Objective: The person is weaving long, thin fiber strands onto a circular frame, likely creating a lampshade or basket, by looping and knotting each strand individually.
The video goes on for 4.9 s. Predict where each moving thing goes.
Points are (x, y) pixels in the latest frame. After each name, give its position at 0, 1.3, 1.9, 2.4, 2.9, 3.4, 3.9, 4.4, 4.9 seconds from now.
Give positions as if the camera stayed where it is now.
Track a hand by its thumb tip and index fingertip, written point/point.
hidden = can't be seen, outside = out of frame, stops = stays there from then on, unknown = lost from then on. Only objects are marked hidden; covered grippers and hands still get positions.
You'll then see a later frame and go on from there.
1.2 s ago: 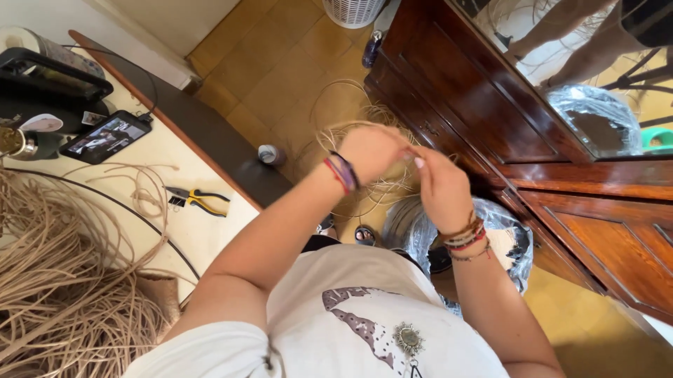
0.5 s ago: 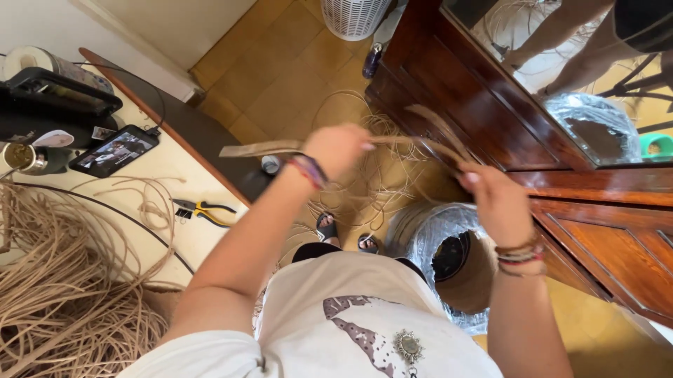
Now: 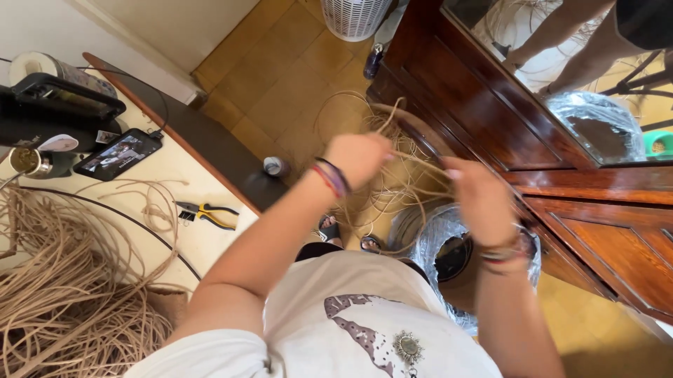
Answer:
long tan fiber strand: (421, 162) (425, 152) (430, 157) (420, 158) (353, 217) (313, 278) (274, 321) (275, 295) (274, 330)
left hand: (382, 155)/(380, 156) (370, 140)/(369, 137) (418, 165)/(414, 160) (403, 176)/(402, 164) (323, 257)/(315, 249) (250, 309)/(244, 291) (214, 357)/(206, 352) (267, 361)/(263, 323) (275, 356)/(272, 341)
right hand: (458, 168)/(446, 161) (485, 175)/(464, 174) (449, 156)/(431, 154) (434, 141)/(418, 151) (385, 188)/(373, 198) (347, 265)/(341, 274) (315, 293)/(310, 290) (310, 275)/(300, 271) (286, 322)/(282, 318)

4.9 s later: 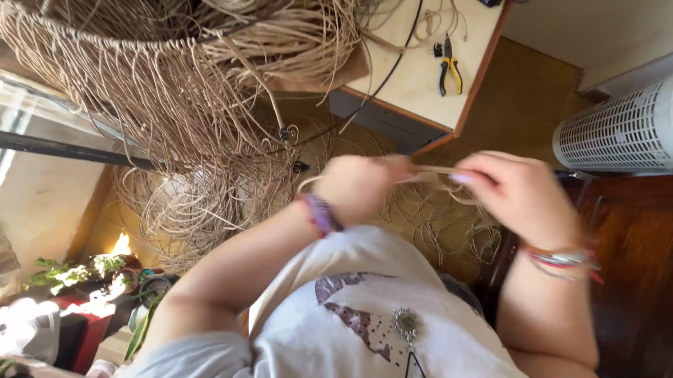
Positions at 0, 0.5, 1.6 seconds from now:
long tan fiber strand: (436, 170) (420, 150) (510, 94)
left hand: (402, 178)/(406, 171) (432, 194)/(416, 165) (373, 198)/(389, 188)
right hand: (463, 179)/(459, 174) (428, 183)/(425, 175) (408, 191)/(407, 187)

